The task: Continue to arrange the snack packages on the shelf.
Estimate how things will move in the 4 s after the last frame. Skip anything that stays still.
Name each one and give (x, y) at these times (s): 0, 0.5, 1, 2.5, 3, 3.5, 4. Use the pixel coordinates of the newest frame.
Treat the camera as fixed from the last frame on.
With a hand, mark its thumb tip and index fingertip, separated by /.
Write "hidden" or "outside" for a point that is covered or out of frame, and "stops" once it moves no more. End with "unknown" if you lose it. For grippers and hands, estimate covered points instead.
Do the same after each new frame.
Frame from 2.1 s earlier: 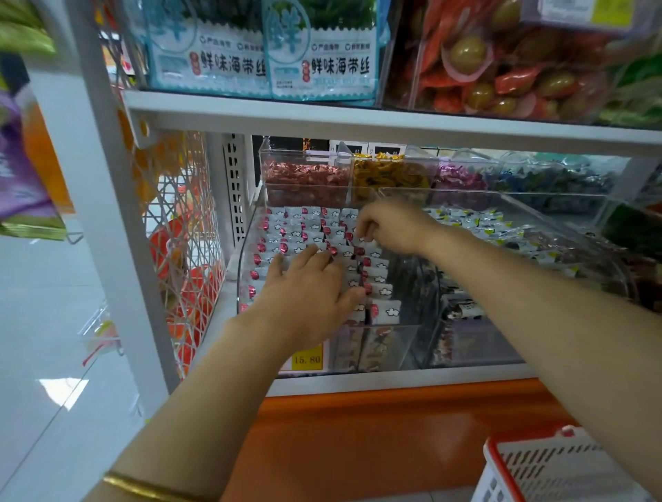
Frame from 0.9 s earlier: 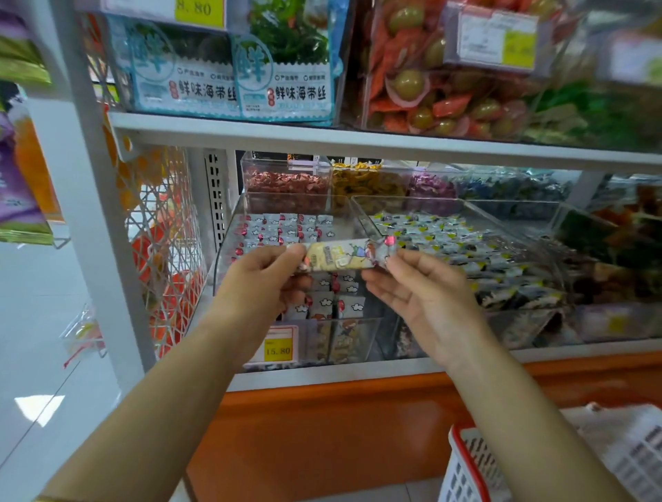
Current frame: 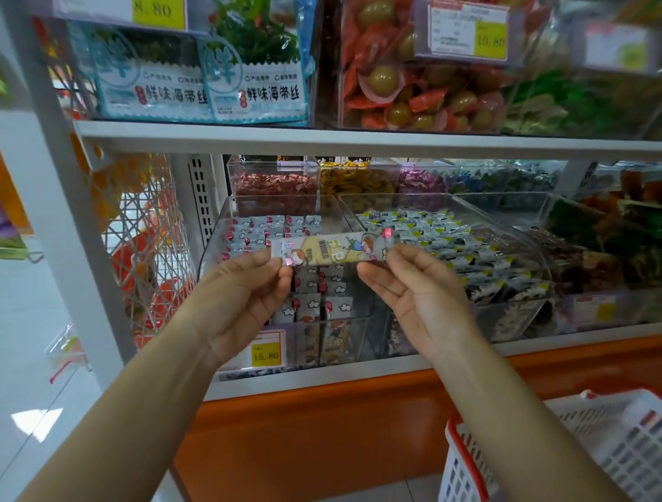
small cartoon-printed snack bar packet: (333, 248) (340, 264) (356, 279) (333, 289) (344, 294) (343, 273) (381, 232)
left hand: (282, 263)/(283, 250) (302, 264)/(307, 239) (340, 281)/(311, 272) (295, 259)/(292, 275) (311, 280)/(321, 265) (315, 242)/(321, 257) (352, 265)/(342, 253)
right hand: (385, 255)/(377, 247) (372, 257)/(371, 256) (379, 252)/(371, 255) (357, 273)/(347, 284) (372, 286)/(356, 292) (348, 268)/(351, 243) (392, 229)/(398, 221)

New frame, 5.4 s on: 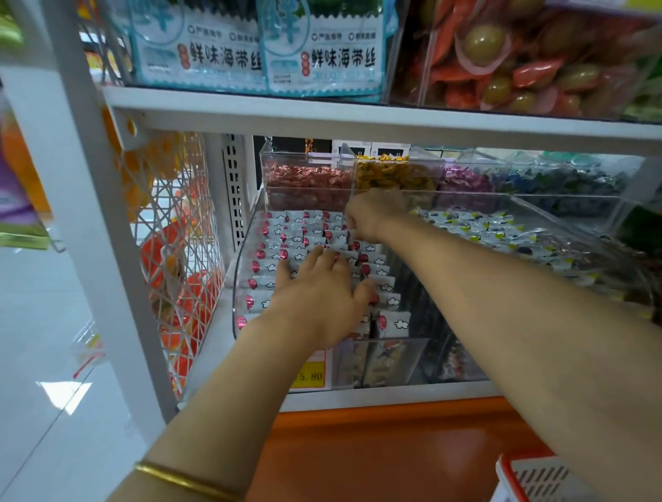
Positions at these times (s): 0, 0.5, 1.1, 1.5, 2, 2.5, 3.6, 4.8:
small cartoon-printed snack bar packet: hidden (398, 217) (392, 258) (377, 258) (408, 263) (382, 265) (382, 310) (383, 294)
left hand: (369, 274)/(346, 250) (344, 242)/(327, 208) (323, 242)/(337, 269) (304, 248)/(318, 286) (345, 270)/(355, 277) (337, 267)/(337, 245) (338, 273)/(349, 294) (328, 257)/(356, 269)
right hand: (354, 222)/(351, 222) (444, 196)/(449, 201) (462, 257)/(442, 256) (441, 269)/(437, 264) (481, 251)/(461, 255) (444, 269)/(432, 251) (408, 298)/(408, 303) (433, 289)/(412, 295)

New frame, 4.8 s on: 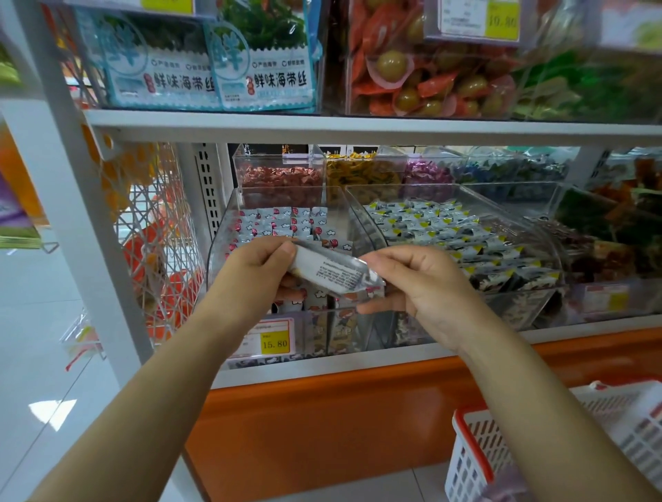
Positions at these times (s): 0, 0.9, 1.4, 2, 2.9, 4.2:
small cartoon-printed snack bar packet: (331, 269) (366, 192) (332, 197) (325, 214) hidden hidden
left hand: (286, 243)/(311, 252) (348, 246)/(343, 242) (340, 249)/(333, 240) (340, 247)/(331, 234) (321, 244)/(311, 237) (275, 233)/(279, 268)
right hand: (367, 261)/(352, 267) (375, 182)/(381, 183) (327, 184)/(328, 171) (317, 220)/(313, 207) (319, 210)/(319, 211) (379, 247)/(376, 243)

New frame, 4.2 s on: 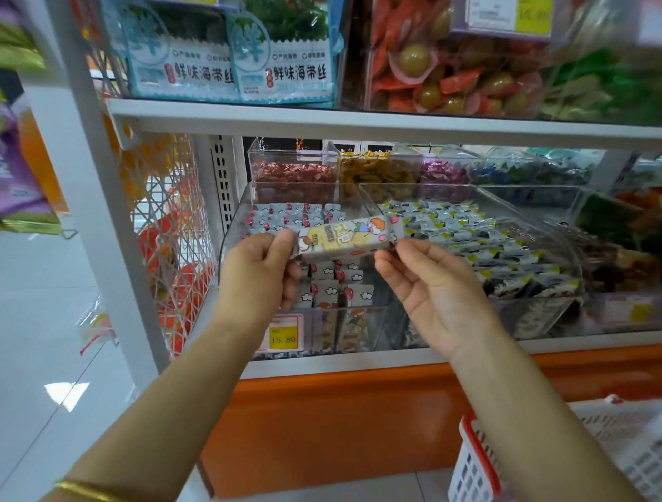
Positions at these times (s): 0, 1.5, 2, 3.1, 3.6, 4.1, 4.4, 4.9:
small cartoon-printed snack bar packet: (344, 237) (360, 272) (355, 292) (360, 289) (365, 279) (364, 264) (360, 253) (361, 256)
left hand: (288, 228)/(291, 264) (327, 263)/(335, 243) (336, 265)/(318, 286) (329, 266)/(341, 254) (322, 262)/(335, 268) (320, 253)/(334, 268) (310, 241)/(323, 266) (316, 244)/(323, 269)
right hand: (394, 246)/(390, 243) (389, 261)/(383, 251) (378, 264)/(372, 272) (389, 277)/(382, 286) (401, 254)/(390, 260) (409, 242)/(391, 257) (410, 239)/(399, 252) (400, 243)/(391, 254)

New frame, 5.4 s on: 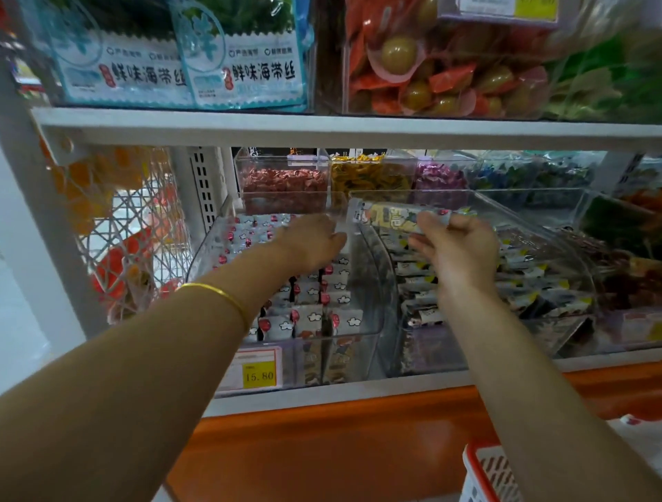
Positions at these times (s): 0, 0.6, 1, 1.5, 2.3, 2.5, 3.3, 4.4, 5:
small cartoon-printed snack bar packet: (395, 218) (363, 198) (328, 216) hidden hidden hidden hidden hidden hidden
small cartoon-printed snack bar packet: hidden hidden hidden hidden (322, 214) (328, 205) (322, 270) (337, 259) (340, 282)
left hand: (343, 230)/(328, 235) (344, 237)/(320, 259) (339, 249)/(326, 255) (329, 255)/(318, 233) (318, 246)/(303, 249) (307, 238)/(297, 242) (268, 257)/(276, 278) (281, 281)/(278, 272) (290, 282)/(293, 263)
right hand: (422, 212)/(435, 217) (375, 185)/(388, 188) (323, 205)/(329, 191) (328, 219)/(311, 230) (324, 198)/(326, 200) (344, 172)/(345, 177) (380, 261)/(372, 254) (395, 261)/(388, 254) (382, 270)/(377, 245)

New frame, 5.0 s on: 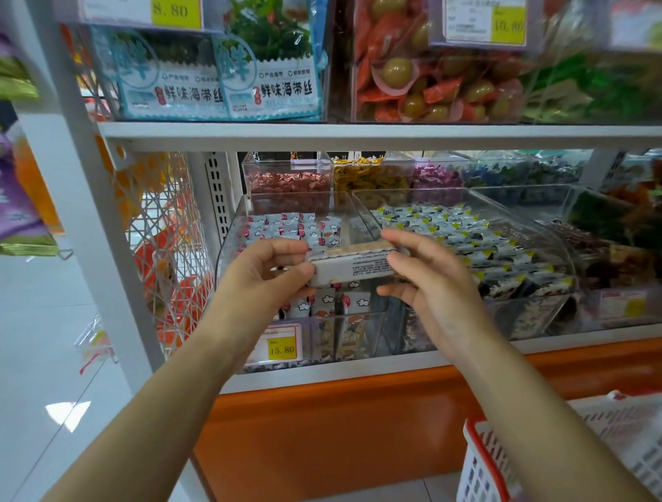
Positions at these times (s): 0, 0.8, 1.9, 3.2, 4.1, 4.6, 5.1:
small cartoon-printed snack bar packet: (351, 265) (343, 297) (350, 279) (336, 192) hidden hidden hidden
left hand: (308, 265)/(310, 250) (316, 274)/(308, 293) (315, 261)/(326, 266) (337, 237)/(330, 232) (319, 242)/(309, 238) (320, 249)/(313, 230) (322, 265)/(315, 247)
right hand: (387, 254)/(381, 232) (371, 272)/(367, 281) (386, 255)/(369, 269) (339, 186)/(340, 178) (308, 190)/(328, 210) (313, 183)/(328, 190) (319, 219)/(323, 229)

